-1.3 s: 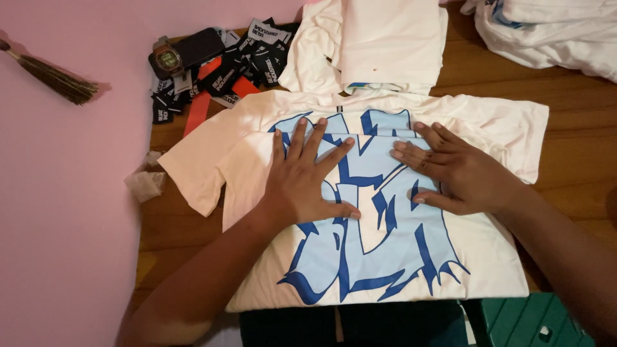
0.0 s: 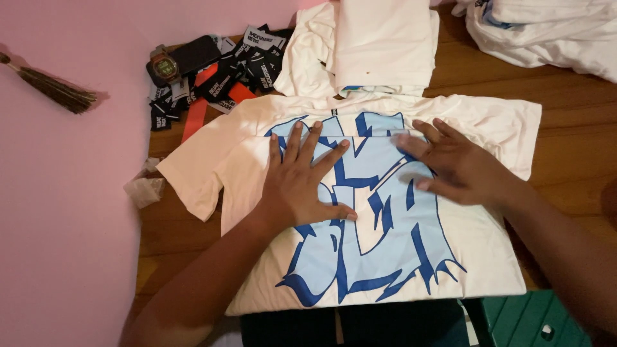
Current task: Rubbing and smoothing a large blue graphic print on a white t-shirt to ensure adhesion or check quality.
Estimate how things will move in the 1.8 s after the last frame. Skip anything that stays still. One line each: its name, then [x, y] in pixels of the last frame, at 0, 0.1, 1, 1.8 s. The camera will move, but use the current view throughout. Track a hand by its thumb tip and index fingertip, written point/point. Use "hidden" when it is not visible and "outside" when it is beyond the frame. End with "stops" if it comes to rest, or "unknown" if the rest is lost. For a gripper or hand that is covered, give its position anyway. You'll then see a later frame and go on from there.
right hand: [418, 186]/[398, 146] [443, 157]/[421, 130] [435, 174]/[408, 149] [437, 174]/[409, 152]

